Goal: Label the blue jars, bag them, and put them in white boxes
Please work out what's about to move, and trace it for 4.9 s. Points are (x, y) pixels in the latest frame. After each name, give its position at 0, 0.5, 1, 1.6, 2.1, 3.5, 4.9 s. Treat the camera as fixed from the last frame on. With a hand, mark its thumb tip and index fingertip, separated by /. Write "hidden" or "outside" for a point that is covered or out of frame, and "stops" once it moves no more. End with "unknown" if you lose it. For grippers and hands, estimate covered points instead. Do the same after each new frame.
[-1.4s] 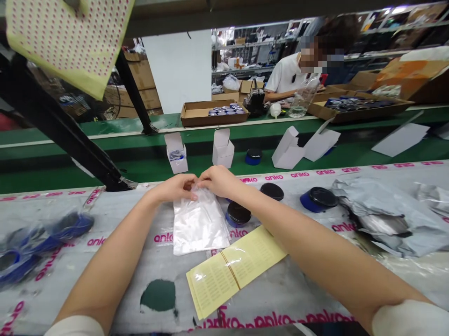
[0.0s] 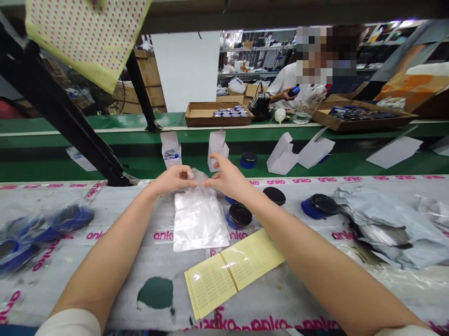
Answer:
blue jar with black lid: (239, 217) (239, 217) (239, 217) (239, 217) (239, 217) (231, 181) (182, 137)
clear plastic bag: (201, 191) (205, 188) (240, 168) (224, 189) (214, 154) (230, 160) (185, 133)
small white box: (218, 148) (218, 148) (218, 148) (218, 148) (218, 148) (218, 148) (186, 154)
left hand: (202, 185)/(189, 183) (201, 195)/(190, 192) unknown
right hand: (205, 182)/(202, 160) (215, 166)/(213, 171) (236, 161)/(240, 152) (225, 169)/(224, 163) (235, 175)/(232, 169) (222, 168)/(231, 174) (187, 142)/(188, 132)

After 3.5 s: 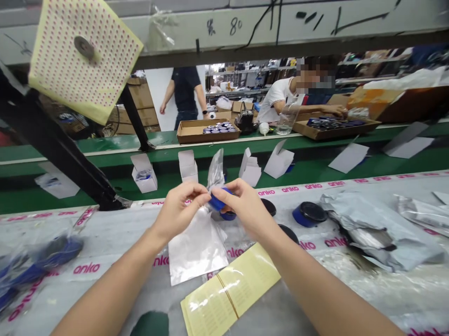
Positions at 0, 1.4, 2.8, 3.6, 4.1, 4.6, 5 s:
blue jar with black lid: (220, 199) (174, 158) (169, 175) stops
blue jar with black lid: (234, 177) (234, 177) (234, 177) (200, 171) (234, 230) (228, 226) (228, 226)
clear plastic bag: (217, 179) (177, 154) (163, 170) stops
yellow label sheet: (228, 294) (228, 294) (228, 294) (228, 294) (236, 287) (241, 289) (240, 291)
small white box: (188, 167) (181, 173) (169, 171) stops
left hand: (208, 193)/(207, 199) (183, 183)/(171, 165) (206, 212)/(199, 215) (205, 177)/(193, 161) (231, 243)/(237, 216) (247, 263)/(251, 247) (250, 262)/(259, 260)
right hand: (210, 188)/(221, 191) (178, 162)/(179, 152) (225, 273)/(217, 263) (286, 236)/(289, 212) (256, 271)/(262, 245) (262, 266)/(259, 257) (261, 263)/(257, 264)

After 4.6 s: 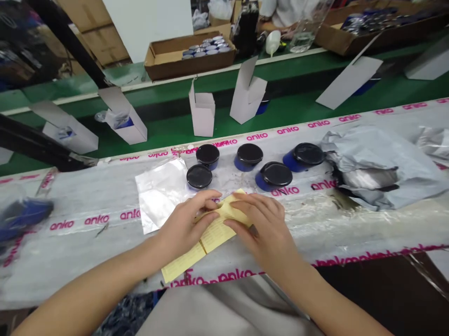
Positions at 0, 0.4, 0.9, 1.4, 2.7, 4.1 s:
blue jar with black lid: (199, 178) (199, 178) (199, 178) (199, 178) (199, 178) (200, 191)
yellow label sheet: (206, 237) (202, 240) (203, 239) (203, 240) (208, 238) (195, 239)
left hand: (215, 214)/(222, 198) (218, 213)/(228, 211) (218, 211)/(227, 218) (221, 211)/(227, 218) (221, 213)/(225, 212) (206, 200)/(204, 181)
right hand: (230, 216)/(228, 208) (229, 214)/(223, 216) (231, 217)/(225, 221) (230, 215)/(228, 219) (238, 199)/(240, 201) (204, 194)/(205, 197)

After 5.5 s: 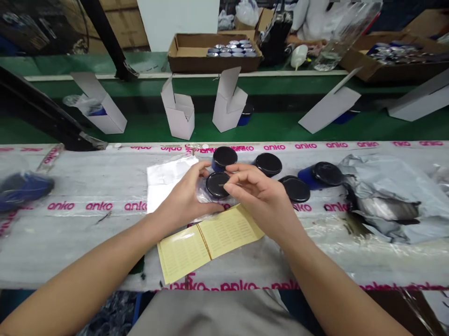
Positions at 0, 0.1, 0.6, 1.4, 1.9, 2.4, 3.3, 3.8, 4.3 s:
blue jar with black lid: (217, 186) (219, 187) (221, 195) (216, 200) (214, 196) (215, 197) (215, 197) (217, 196) (224, 189)
left hand: (221, 202)/(215, 165) (227, 205)/(217, 169) (228, 211)/(235, 170) (212, 204)/(225, 186) (218, 205)/(220, 185) (217, 200)/(221, 185) (216, 201)/(220, 185) (217, 203)/(221, 184) (202, 186)/(201, 167)
right hand: (228, 185)/(228, 189) (229, 189)/(229, 193) (239, 207)/(240, 211) (229, 211)/(229, 218) (222, 202)/(221, 207) (218, 202)/(218, 207) (222, 200)/(220, 203) (225, 195)/(237, 199) (219, 203)/(224, 173)

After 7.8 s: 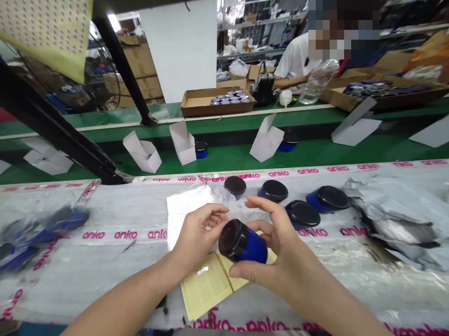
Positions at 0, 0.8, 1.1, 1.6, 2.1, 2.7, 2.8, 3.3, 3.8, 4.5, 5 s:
blue jar with black lid: (242, 243) (235, 218) (208, 212) (154, 154) (132, 152) (122, 152) stops
blue jar with black lid: (201, 150) (201, 150) (201, 150) (201, 150) (201, 150) (201, 150) (194, 149) (174, 144) (195, 156) (245, 203) (250, 215)
clear plastic bag: (220, 205) (226, 204) (213, 214) (164, 157) (136, 154) (130, 151) stops
small white box: (142, 154) (142, 154) (142, 154) (129, 154) (132, 153) (134, 150) (134, 148) (113, 152) stops
small white box: (183, 145) (183, 145) (183, 145) (183, 145) (183, 145) (183, 145) (164, 155) (157, 155) (171, 152) (165, 148) (158, 152)
left hand: (227, 221)/(229, 212) (221, 221)/(229, 220) (201, 199)/(203, 203) (145, 160)/(113, 150) (146, 164)/(133, 152) (141, 160)/(126, 145) (137, 160)/(118, 143) (171, 155)/(144, 136) (167, 159)/(141, 139) (164, 158)/(148, 141) (64, 176)/(69, 188)
right hand: (227, 259)/(240, 203) (231, 216)/(234, 210) (214, 205)/(219, 206) (150, 165)/(147, 157) (138, 156)/(136, 154) (154, 155)/(143, 152) (173, 150)/(161, 149) (176, 153)/(177, 145) (196, 161)/(192, 149) (243, 211)/(231, 191) (245, 220)/(244, 203)

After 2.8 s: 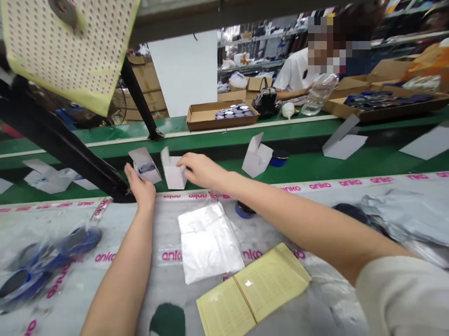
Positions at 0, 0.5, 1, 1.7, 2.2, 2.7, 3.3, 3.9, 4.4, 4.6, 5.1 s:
blue jar with black lid: (200, 167) (186, 165) (213, 172) (268, 225) (269, 237) (265, 235) (265, 235) (265, 235) hidden hidden hidden
small white box: (146, 167) (128, 173) stops
small white box: (173, 171) (166, 171) (180, 168) (175, 164) (168, 169) (168, 169) (168, 169) (160, 169) (159, 163) (155, 163) (149, 164)
bagged blue jar: hidden hidden (86, 241) (86, 241) (80, 247) (74, 253) (83, 232) (159, 170) (159, 172) hidden hidden
left hand: (149, 178)/(131, 163) (182, 173)/(157, 157) (178, 178)/(153, 159) (175, 176)/(159, 159) (86, 203)/(89, 214) (57, 245)/(54, 240) (64, 213)/(54, 199) (167, 177)/(158, 165) (166, 177)/(160, 162) (155, 181)/(150, 171) (61, 269)/(49, 254)
right hand: (186, 171)/(174, 169) (186, 170)/(187, 162) (206, 178)/(201, 166) (264, 237)/(249, 214) (265, 246)/(262, 226) (139, 290)/(130, 274) unknown

